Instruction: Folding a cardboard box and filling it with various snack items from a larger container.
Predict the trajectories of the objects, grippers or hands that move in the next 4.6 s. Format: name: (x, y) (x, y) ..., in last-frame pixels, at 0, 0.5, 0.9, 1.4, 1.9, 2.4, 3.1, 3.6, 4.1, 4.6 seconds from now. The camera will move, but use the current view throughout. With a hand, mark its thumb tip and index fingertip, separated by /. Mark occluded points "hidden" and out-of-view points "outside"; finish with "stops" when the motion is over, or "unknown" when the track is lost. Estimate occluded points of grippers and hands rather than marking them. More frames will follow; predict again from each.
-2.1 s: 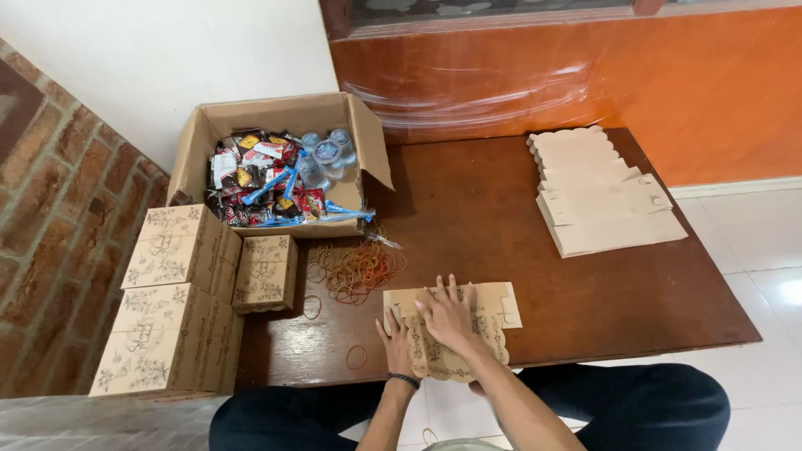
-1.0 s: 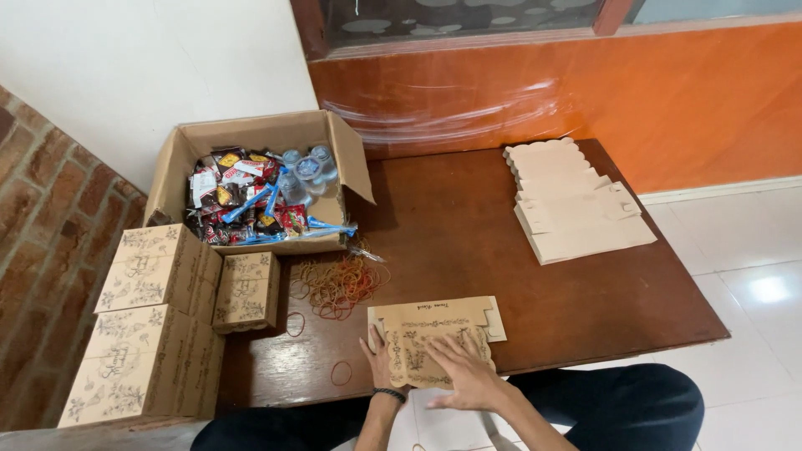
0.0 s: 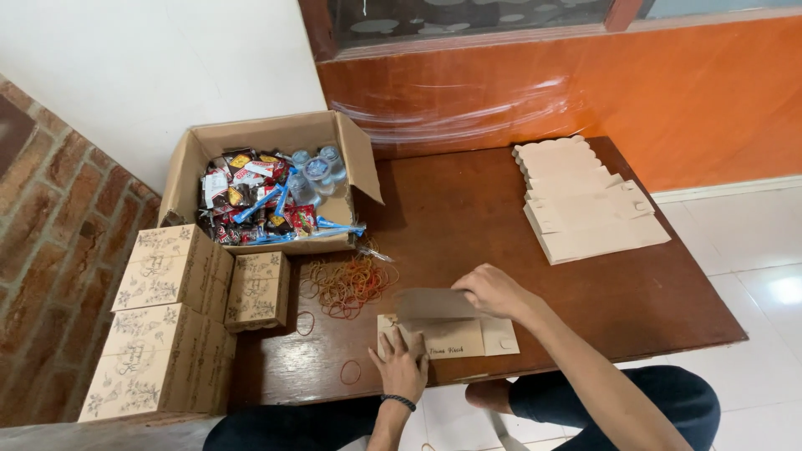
right hand: (467, 291)/(451, 291) (461, 260)/(449, 265) (461, 283)/(446, 280) (459, 314)/(436, 302) (454, 328)/(446, 311) (437, 337)/(442, 308) (384, 315)/(395, 288) (410, 309)/(419, 284) (454, 299)/(457, 277) (446, 342)/(450, 305)

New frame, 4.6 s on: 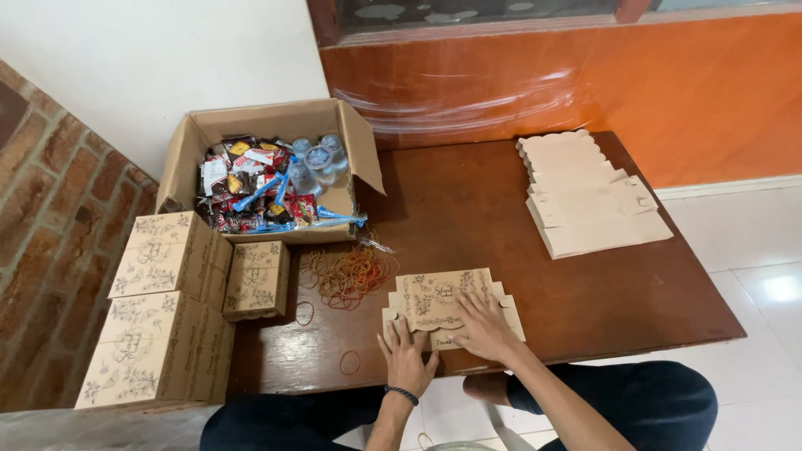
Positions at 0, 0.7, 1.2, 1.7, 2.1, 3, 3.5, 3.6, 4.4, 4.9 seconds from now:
printed kraft cardboard snack box with scalloped lid: (449, 311) (449, 310) (445, 293) (443, 290) (452, 294) (439, 294) stops
left hand: (435, 351)/(427, 331) (435, 351)/(426, 326) (435, 348)/(428, 328) (434, 346)/(427, 328) (441, 347)/(406, 316) (441, 369)/(419, 348) (433, 352)/(415, 339) (428, 348)/(412, 337) (443, 344)/(415, 317) (465, 348)/(464, 346)
right hand: (446, 335)/(451, 297) (463, 291)/(457, 279) (481, 244)/(465, 216) (447, 287)/(447, 266) (465, 308)/(473, 286) (471, 357)/(467, 357) (470, 351)/(470, 337) (473, 350)/(473, 335) (479, 334)/(483, 350) (493, 335)/(486, 350)

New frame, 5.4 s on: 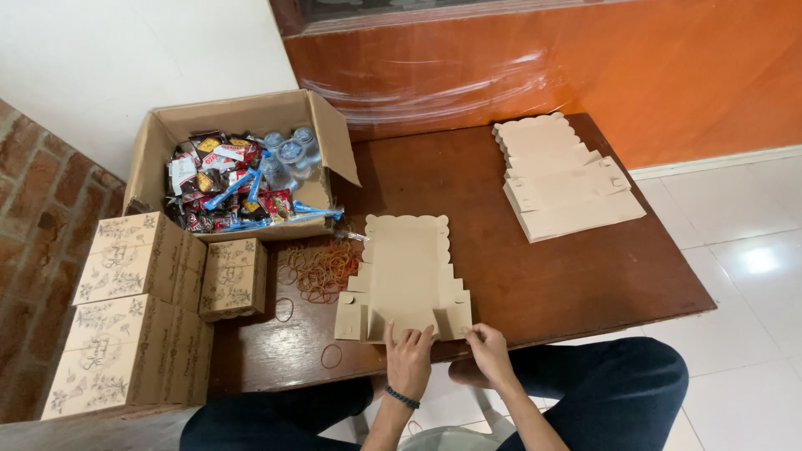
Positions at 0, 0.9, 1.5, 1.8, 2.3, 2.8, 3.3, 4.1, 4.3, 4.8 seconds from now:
left hand: (432, 336)/(432, 330) (448, 342)/(444, 330) (442, 345)/(447, 326) (441, 346)/(446, 326) (441, 351)/(447, 324) (438, 349)/(449, 326) (437, 350)/(448, 323) (446, 342)/(450, 324) stops

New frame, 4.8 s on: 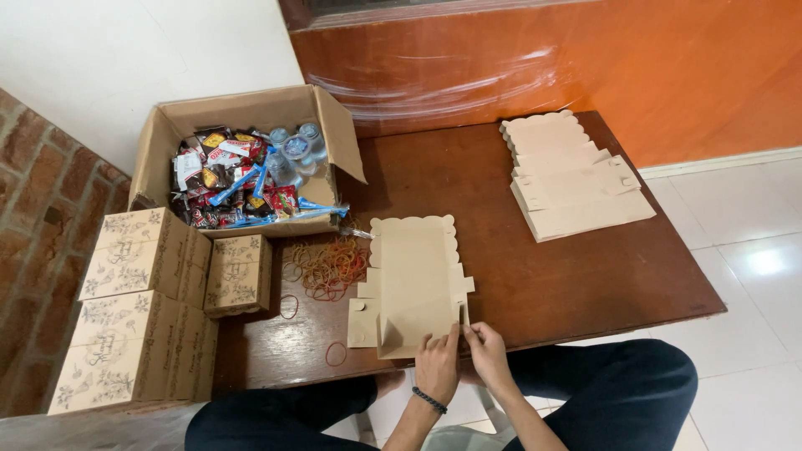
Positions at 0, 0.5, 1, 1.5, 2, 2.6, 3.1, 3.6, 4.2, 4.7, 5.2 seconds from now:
printed kraft cardboard snack box with scalloped lid: (415, 288) (414, 289) (420, 289) (422, 283) (421, 281) (426, 277) stops
left hand: (448, 348)/(458, 323) (454, 356)/(456, 322) (455, 348)/(460, 327) (452, 348)/(453, 328) (358, 338)/(344, 324) (380, 331)/(386, 335) (401, 336)/(405, 348) (410, 341)/(411, 350) (412, 340)/(408, 353) (412, 340)/(412, 352) (418, 343)/(415, 358)
right hand: (464, 324)/(463, 340) (463, 328)/(456, 338) (455, 332)/(463, 346) (466, 325)/(473, 335) (460, 314)/(476, 301) (400, 362)/(398, 335) (412, 362)/(408, 337) (416, 360)/(409, 338) (414, 360)/(409, 337) (418, 358)/(414, 338) (423, 350)/(417, 341)

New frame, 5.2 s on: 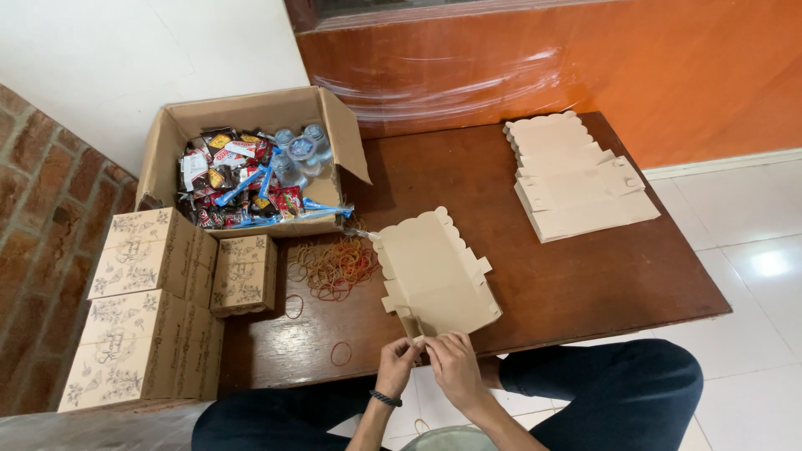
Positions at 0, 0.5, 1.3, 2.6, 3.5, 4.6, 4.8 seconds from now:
left hand: (423, 341)/(420, 355) (422, 340)/(421, 353) (419, 338)/(419, 348) (418, 339)/(420, 341) (405, 346)/(401, 358) (393, 275)/(397, 286) (405, 273)/(411, 280)
right hand: (429, 347)/(422, 339) (429, 346)/(425, 344) (428, 347)/(422, 337) (427, 352)/(419, 341) (480, 318)/(490, 302) (475, 272)/(495, 270) (466, 279)/(485, 267)

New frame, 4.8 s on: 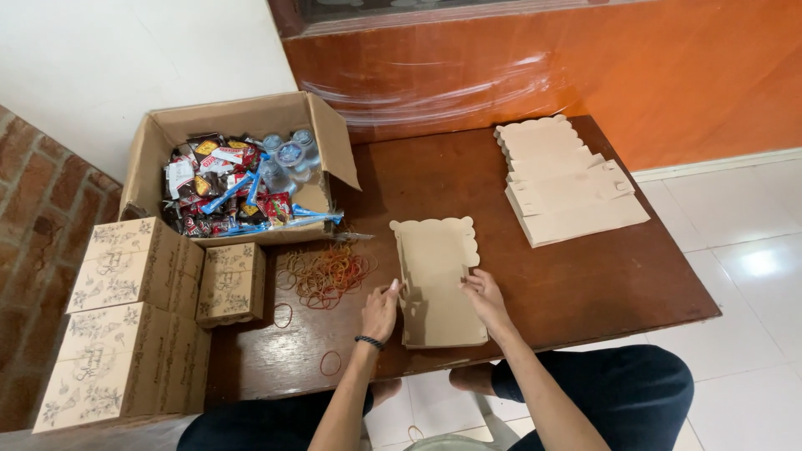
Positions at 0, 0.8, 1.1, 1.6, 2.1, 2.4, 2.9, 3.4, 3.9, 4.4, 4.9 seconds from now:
printed kraft cardboard snack box with scalloped lid: (439, 284) (439, 287) (439, 287) (441, 283) (439, 294) (435, 304) (433, 311) (425, 309) (416, 308) stops
left hand: (396, 278)/(402, 285) (401, 270)/(380, 264) (404, 265)/(392, 261) (405, 266)/(392, 255) (403, 283)/(400, 271) (401, 282)/(386, 280) (395, 292)/(372, 282) (457, 303)/(454, 306) (458, 300)/(458, 308) (452, 306)/(456, 319) (450, 311)/(453, 319)
right hand: (457, 284)/(476, 271) (462, 309)/(465, 282) (466, 311)/(466, 283) (476, 303)/(486, 280) (458, 300)/(471, 287) (450, 303)/(463, 293) (463, 304)/(469, 290) (463, 305)/(457, 304) (458, 324)/(453, 299) (459, 315)/(458, 325) (465, 312)/(456, 320)

